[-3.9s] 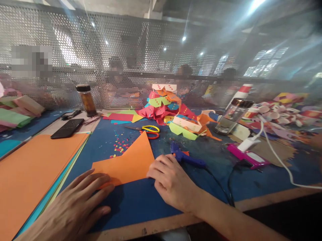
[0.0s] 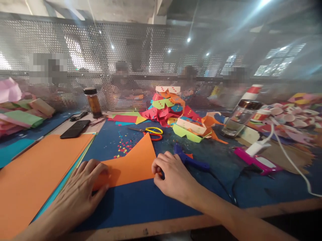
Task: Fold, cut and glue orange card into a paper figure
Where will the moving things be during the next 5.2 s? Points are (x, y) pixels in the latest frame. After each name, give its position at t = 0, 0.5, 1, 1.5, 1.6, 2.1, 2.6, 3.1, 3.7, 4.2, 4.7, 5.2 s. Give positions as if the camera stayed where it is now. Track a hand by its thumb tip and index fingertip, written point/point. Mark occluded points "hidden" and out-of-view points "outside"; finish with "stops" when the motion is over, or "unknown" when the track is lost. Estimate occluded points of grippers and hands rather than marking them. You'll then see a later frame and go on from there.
orange card folded into a triangle: (134, 165) (134, 165) (132, 166) (131, 166) (131, 166) (130, 168) (130, 169) (132, 152) (117, 167) (112, 174) (114, 176) (117, 186)
left hand: (106, 182)/(106, 177) (91, 184)/(102, 173) (91, 176)/(101, 164) (111, 179)/(110, 163) (111, 179)/(111, 162) (126, 152)/(127, 146) (136, 147)/(139, 137) (137, 137)/(136, 135) (108, 148)/(113, 145) (104, 159)/(108, 151) (95, 162)/(84, 148) (122, 165)/(130, 162)
right hand: (162, 175)/(157, 175) (162, 173)/(157, 175) (163, 171)/(156, 174) (146, 175)/(144, 157) (146, 176)/(144, 158) (146, 175)/(144, 159) (145, 175)/(143, 161) (157, 157)/(146, 149) (157, 151)/(153, 147) (147, 143)/(147, 148) (147, 148)/(145, 149) (147, 150)/(145, 152)

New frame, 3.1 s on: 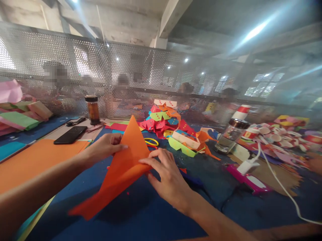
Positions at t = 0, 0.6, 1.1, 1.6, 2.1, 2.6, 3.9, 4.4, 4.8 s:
orange card folded into a triangle: (126, 163) (109, 178) (103, 186) (105, 188) (106, 199) (108, 199) (109, 204) (106, 204) (106, 205)
orange card strip: hidden (135, 195) (133, 199) (135, 201) (135, 199) (136, 198) (134, 200) (130, 198) (125, 192)
left hand: (132, 148)/(131, 145) (103, 157)/(107, 154) (96, 169)/(102, 161) (86, 171)/(77, 155) (114, 176)/(122, 173) (120, 176)/(127, 176) (114, 183)/(121, 183) (114, 188)/(124, 175) (113, 187)/(125, 175)
right hand: (150, 169)/(140, 161) (151, 164)/(147, 159) (141, 155)/(141, 159) (141, 159)/(139, 160) (141, 161)/(139, 163) (144, 165)/(139, 167) (143, 170)/(138, 170) (138, 171)/(136, 173) (138, 171)/(134, 169)

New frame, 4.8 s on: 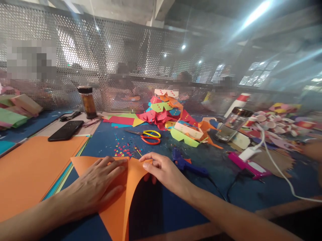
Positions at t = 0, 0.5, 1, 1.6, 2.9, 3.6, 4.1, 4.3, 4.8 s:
orange card folded into a triangle: (114, 202) (113, 206) (116, 187) (113, 203) (114, 193) (114, 193) (114, 195) (115, 195) (114, 198)
orange card strip: (132, 187) (129, 187) (138, 191) (136, 194) (139, 202) (141, 198) stops
left hand: (119, 183)/(131, 170) (118, 187)/(130, 171) (121, 188)/(130, 168) (121, 187)/(129, 172) (122, 195)/(129, 180) (120, 195)/(129, 186) (121, 202)/(129, 184) (122, 204)/(129, 185) (122, 209)/(129, 184)
right hand: (145, 165)/(139, 163) (141, 164)/(135, 165) (149, 171)/(142, 172) (147, 174)/(139, 176) (149, 179)/(142, 183) (148, 182)/(142, 183) (146, 187)/(141, 186) (150, 189)/(142, 190) (151, 196)/(144, 195)

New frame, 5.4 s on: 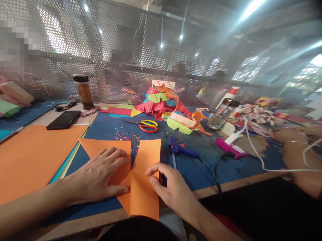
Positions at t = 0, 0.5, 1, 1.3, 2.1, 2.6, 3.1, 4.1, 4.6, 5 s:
orange card folded into a triangle: (120, 175) (120, 174) (120, 175) (120, 175) (120, 177) (120, 178) (120, 179) (120, 165) (116, 159) (116, 159)
orange card strip: (145, 176) (147, 173) (146, 174) (147, 174) (150, 177) (151, 180) (152, 180) (152, 179) (120, 132) (122, 121)
left hand: (125, 188)/(130, 164) (127, 183)/(132, 160) (127, 184)/(131, 172) (127, 185)/(131, 172) (127, 195)/(131, 172) (127, 199)/(131, 172) (127, 202)/(130, 172) (126, 173)/(132, 168) (112, 122)/(110, 122) unknown
right hand: (154, 178)/(147, 176) (154, 174)/(148, 174) (154, 178)/(148, 176) (155, 179)/(149, 176) (155, 191)/(148, 186) (155, 195)/(151, 189) (157, 199)/(152, 190) (160, 195)/(152, 186) (149, 154)/(139, 146) (154, 139)/(149, 137)

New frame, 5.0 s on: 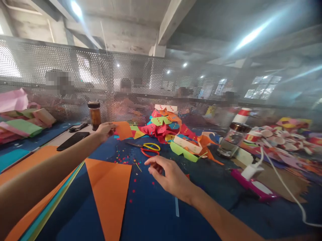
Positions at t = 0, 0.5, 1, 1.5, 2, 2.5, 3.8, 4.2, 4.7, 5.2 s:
orange card folded into a triangle: (110, 189) (110, 189) (111, 192) (114, 185) (124, 156) (129, 159) (126, 162) (129, 165) stops
orange card strip: (120, 147) (123, 137) (125, 130) stops
right hand: (150, 168)/(145, 166) (151, 173)/(145, 170) (148, 175)/(142, 173) (147, 175)/(142, 174) (144, 177)/(141, 171) (153, 167)/(152, 158) (137, 176)/(136, 173) (147, 175)/(144, 173) (158, 174)/(153, 173) (160, 167)/(154, 170)

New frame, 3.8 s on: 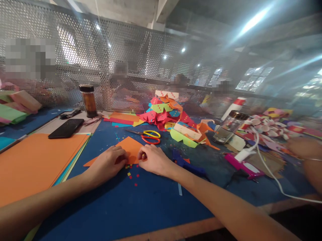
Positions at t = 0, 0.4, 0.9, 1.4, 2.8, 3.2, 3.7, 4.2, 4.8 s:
orange card folded into a triangle: (129, 149) (132, 152) (132, 152) (134, 152) (138, 153) (138, 153) (137, 153) (135, 153) (132, 154)
left hand: (125, 158)/(126, 162) (126, 158)/(126, 163) (127, 159)/(126, 163) (128, 160)/(126, 163) (129, 157)/(129, 150) (127, 159)/(127, 152) (118, 164)/(125, 155) (109, 164)/(118, 154) (94, 165)/(104, 154)
right hand: (140, 162)/(139, 159) (150, 161)/(146, 159) (161, 160)/(156, 159) (163, 154)/(157, 156) (156, 158)/(156, 160) stops

